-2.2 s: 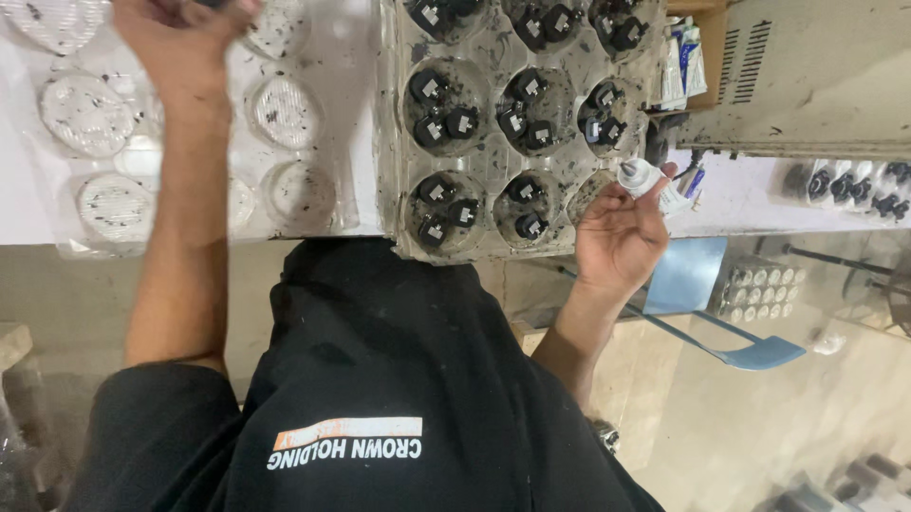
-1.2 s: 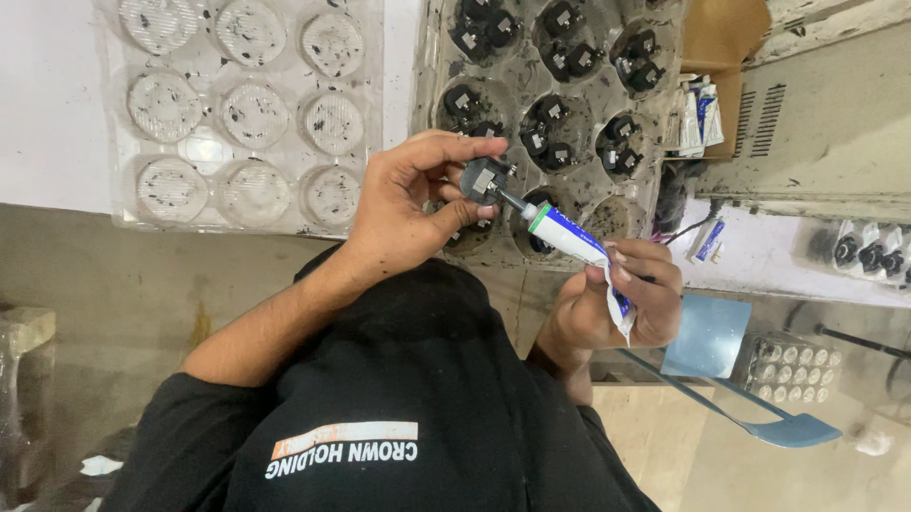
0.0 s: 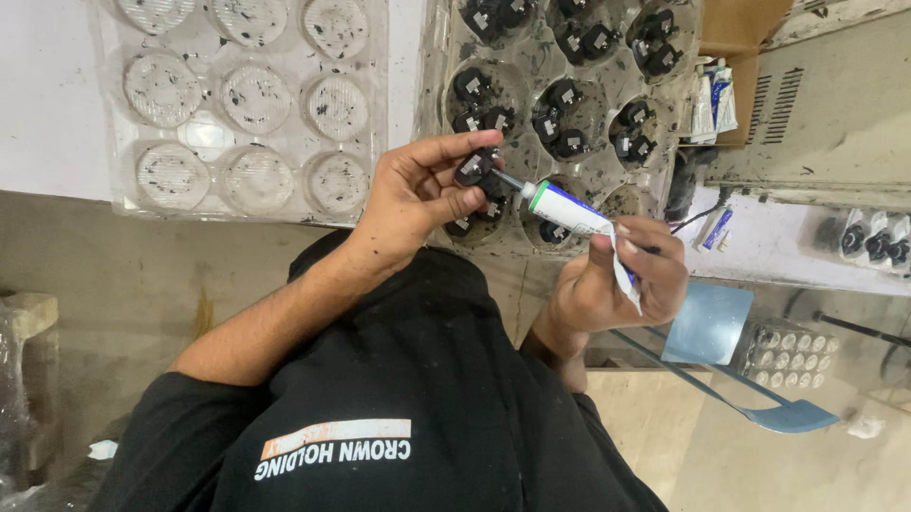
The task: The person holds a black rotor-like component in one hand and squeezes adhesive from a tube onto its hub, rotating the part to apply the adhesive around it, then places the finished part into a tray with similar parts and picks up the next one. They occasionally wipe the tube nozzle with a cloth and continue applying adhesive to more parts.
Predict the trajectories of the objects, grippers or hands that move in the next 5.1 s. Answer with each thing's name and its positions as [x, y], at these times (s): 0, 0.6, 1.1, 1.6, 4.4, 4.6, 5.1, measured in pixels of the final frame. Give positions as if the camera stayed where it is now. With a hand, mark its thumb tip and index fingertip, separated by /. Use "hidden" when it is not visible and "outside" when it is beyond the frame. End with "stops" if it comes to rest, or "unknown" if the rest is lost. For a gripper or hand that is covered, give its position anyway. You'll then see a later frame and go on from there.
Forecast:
white and blue adhesive tube with nozzle: [576, 215] [567, 217] [563, 219] [611, 209] [649, 129] [667, 129] [719, 243]
black round rotor component: hidden hidden hidden hidden outside [387, 10] [615, 175]
left hand: [480, 196]/[490, 137] [468, 186]/[500, 155] [471, 177]/[502, 152] [489, 168]/[498, 125] outside [411, 35]/outside [602, 198]/[627, 148]
right hand: [602, 227]/[628, 253] [584, 235]/[616, 264] [587, 231]/[614, 264] [631, 228]/[669, 254] [670, 145]/[681, 133] [700, 143]/[713, 137] [733, 262]/[763, 270]

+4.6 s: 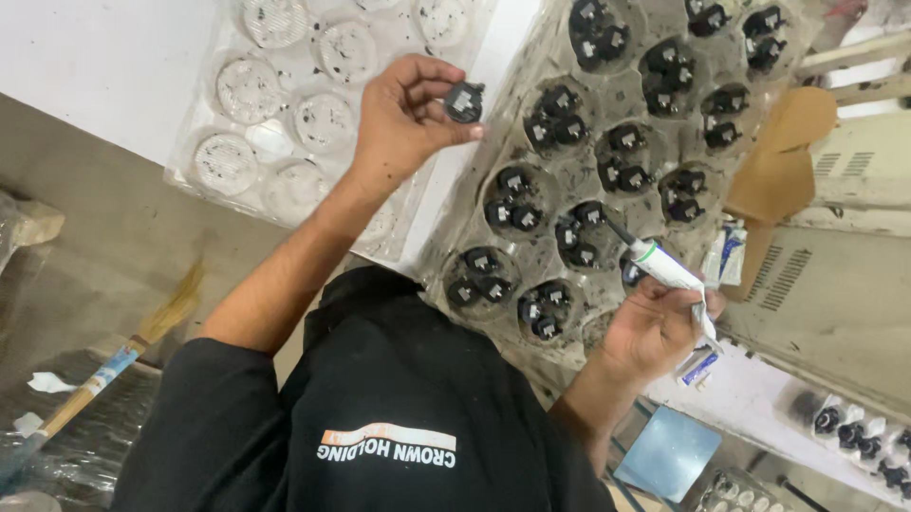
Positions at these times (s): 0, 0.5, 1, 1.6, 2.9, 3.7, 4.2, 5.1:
white and blue adhesive tube with nozzle: [672, 274] [688, 397] [692, 431] [698, 442] [691, 434] [680, 442] [718, 443] [703, 473]
black round rotor component: [463, 102] [614, 305] [638, 355] [637, 366] [640, 387] [628, 390] [619, 337] [603, 313]
left hand: [476, 128]/[457, 75] [596, 318]/[630, 285] [628, 371]/[654, 338] [630, 382]/[656, 347] [632, 396]/[652, 371] [618, 395]/[641, 375] [614, 348]/[634, 324] [586, 321]/[603, 302]
right hand: [697, 298]/[710, 297] [697, 420]/[722, 438] [698, 450]/[716, 471] [707, 459]/[722, 485] [706, 450]/[718, 476] [692, 467]/[708, 494] [729, 466]/[744, 500] [716, 501]/outside

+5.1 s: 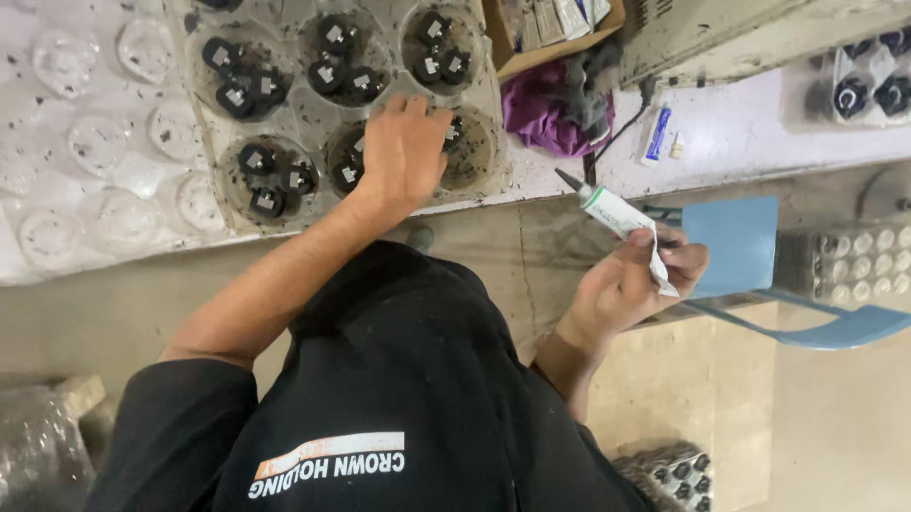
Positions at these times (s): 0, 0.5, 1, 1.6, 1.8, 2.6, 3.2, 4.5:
white and blue adhesive tube with nozzle: [622, 216] [623, 302] [749, 309] [819, 223] [875, 180] [902, 58] [907, 52] [765, 113]
black round rotor component: hidden hidden hidden hidden hidden outside outside [718, 261]
left hand: [443, 154]/[442, 123] [566, 303]/[578, 273] [749, 312]/[748, 298] [862, 223]/[864, 206] outside outside/[910, 24] outside [685, 239]/[662, 237]
right hand: [646, 233]/[669, 258] [636, 312]/[639, 306] [750, 321]/[751, 325] [785, 242]/[788, 241] [837, 204]/[845, 199] [867, 86]/[864, 78] [904, 65]/[893, 71] [786, 104]/[767, 108]

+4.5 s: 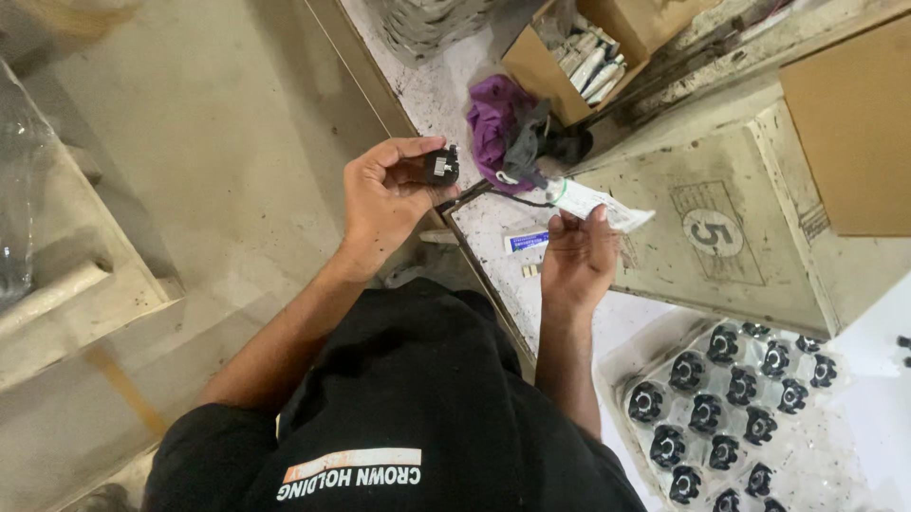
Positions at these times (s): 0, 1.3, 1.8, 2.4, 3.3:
white and blue adhesive tube with nozzle: [591, 205] [566, 192] [552, 202] [626, 300] [631, 369]
black round rotor component: [441, 166] outside outside outside hidden
dark grey wiping cloth: [527, 142] [527, 142] [527, 142] [527, 142] [537, 182]
left hand: [451, 186]/[440, 145] outside outside [510, 179]/[514, 160] [535, 194]/[540, 184]
right hand: [606, 213]/[595, 204] [582, 199]/[578, 197] [568, 213]/[563, 210] [640, 313]/[634, 304] [641, 379]/[641, 375]

